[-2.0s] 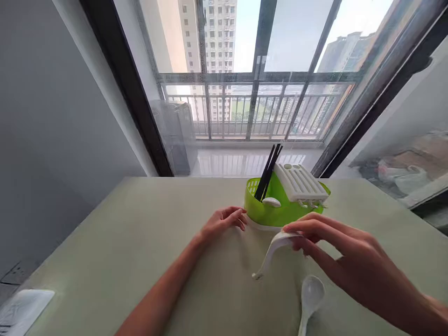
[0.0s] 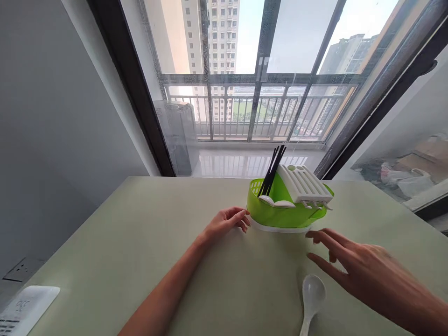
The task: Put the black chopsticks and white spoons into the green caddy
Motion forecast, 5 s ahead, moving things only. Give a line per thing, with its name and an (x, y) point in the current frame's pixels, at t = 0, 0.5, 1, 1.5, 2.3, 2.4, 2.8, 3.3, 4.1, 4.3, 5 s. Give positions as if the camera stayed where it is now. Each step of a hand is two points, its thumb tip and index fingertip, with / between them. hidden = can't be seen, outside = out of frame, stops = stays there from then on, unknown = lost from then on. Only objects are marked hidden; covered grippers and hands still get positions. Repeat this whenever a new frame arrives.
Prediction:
green utensil caddy: (289, 203) (289, 203) (289, 203) (289, 203) (289, 203) (289, 203) (288, 205) (310, 201) (331, 199) (340, 194) (340, 194)
white soup spoon: (310, 306) (302, 316) (294, 186) (260, 177) (299, 180) (303, 180) (317, 181) stops
right hand: (314, 254)/(306, 238) (308, 299)/(305, 306) (326, 179)/(326, 172) (267, 167)/(265, 170) (244, 190)/(251, 191) (240, 192)/(252, 189) (273, 165)/(266, 176) (306, 160)/(297, 169) (330, 170)/(321, 165) (277, 210)/(270, 199) (253, 212)/(251, 219)

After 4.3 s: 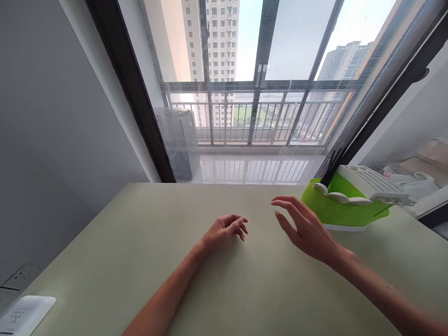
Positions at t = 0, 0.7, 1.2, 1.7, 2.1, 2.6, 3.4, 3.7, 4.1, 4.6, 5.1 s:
left hand: (243, 221)/(248, 225) (243, 217)/(245, 226) (244, 218)/(234, 229) (243, 235)/(225, 231) (239, 234)/(224, 230) (237, 236)/(224, 230) (241, 233)/(225, 230) stops
right hand: (278, 218)/(271, 206) (254, 219)/(252, 226) (256, 219)/(254, 227) (254, 224)/(251, 231) stops

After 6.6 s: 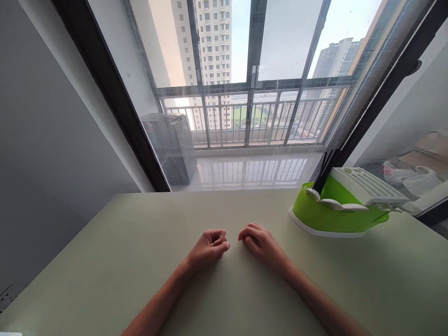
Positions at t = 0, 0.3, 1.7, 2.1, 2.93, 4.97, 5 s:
green utensil caddy: (342, 206) (342, 206) (340, 205) (336, 205) (313, 207) (259, 225) (259, 226)
right hand: (246, 237)/(240, 243) (245, 240)/(238, 244) (336, 185)/(355, 176) (332, 187)/(346, 178) (324, 197)/(316, 180) (248, 253)/(249, 216) (249, 253)/(249, 216)

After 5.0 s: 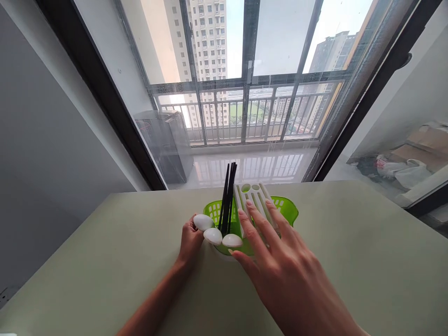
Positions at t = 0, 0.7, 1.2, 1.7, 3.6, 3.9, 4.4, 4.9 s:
green utensil caddy: (250, 222) (252, 224) (256, 230) stops
bunch of black chopsticks: (227, 198) (227, 198) (227, 198) (231, 200) (118, 270) outside outside outside
right hand: (239, 249)/(239, 213) (242, 246)/(240, 212) (250, 250)/(241, 218) outside outside outside outside outside

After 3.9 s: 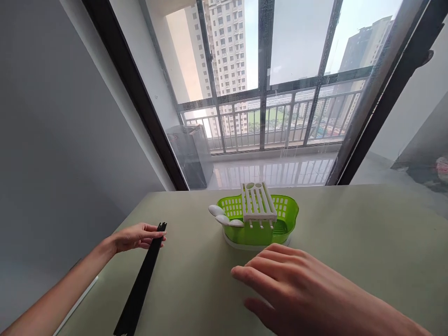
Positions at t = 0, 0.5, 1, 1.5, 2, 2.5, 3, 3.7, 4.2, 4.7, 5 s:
bunch of black chopsticks: (143, 278) (138, 294) (137, 297) (152, 284) stops
white soup spoon: (236, 223) (236, 223) (236, 223) (236, 223) (236, 223) (237, 222) (237, 218) (231, 200) (223, 180) (197, 192) (191, 237)
white soup spoon: (216, 211) (216, 211) (216, 211) (216, 211) (216, 211) hidden hidden hidden (220, 205) (173, 214) (154, 263)
white soup spoon: (223, 219) (223, 219) (223, 219) (223, 219) (223, 219) (223, 219) (224, 216) (214, 196) (219, 189) (190, 203) (177, 249)
left hand: (165, 234)/(166, 237) (165, 253)/(162, 257) (164, 253)/(156, 249) (217, 228)/(218, 200) (238, 232)/(240, 215) (240, 227)/(238, 221) (240, 226)/(239, 222) (232, 204)/(230, 201) (221, 171)/(217, 180) (198, 191)/(188, 201) (194, 228)/(183, 234)
right hand: (245, 295)/(243, 289) (251, 303)/(243, 292) (251, 303)/(249, 296) (258, 308)/(252, 297) (264, 302)/(255, 287) (264, 303)/(256, 289) (264, 302)/(258, 288) (264, 298)/(260, 287) (263, 304)/(255, 289) (261, 297)/(264, 294) (258, 299)/(262, 297)

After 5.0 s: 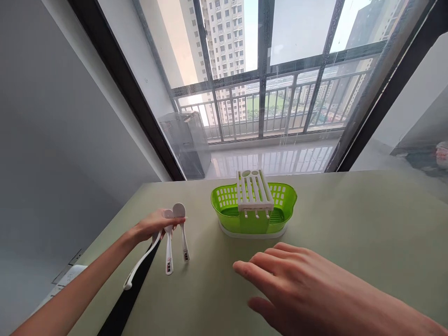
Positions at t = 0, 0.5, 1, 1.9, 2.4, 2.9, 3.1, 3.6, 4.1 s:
green utensil caddy: (254, 206) (254, 206) (254, 206) (254, 206) (254, 206) (254, 206) (254, 206) (233, 201) (178, 199)
white soup spoon: (183, 230) (185, 242) (183, 248) (183, 257) (181, 260) (178, 275) stops
white soup spoon: (145, 256) (150, 273) (156, 283) (154, 297) (153, 295) (151, 315) stops
white soup spoon: (169, 242) (174, 254) (171, 264) (166, 280) (165, 282) (166, 287) stops
left hand: (187, 219)/(176, 226) (192, 231)/(183, 237) (191, 237)/(182, 241) (188, 242)/(186, 241) (190, 244)/(183, 241) (211, 220)/(208, 201) (252, 226)/(256, 195) (230, 208)/(237, 193) (164, 205)/(166, 191)
right hand: (250, 293)/(254, 290) (252, 295)/(252, 289) (253, 294)/(255, 292) (254, 303)/(252, 296) (258, 309)/(254, 299) (258, 305)/(257, 303) (257, 303)/(258, 305) (259, 302)/(261, 305) (257, 307)/(256, 302)

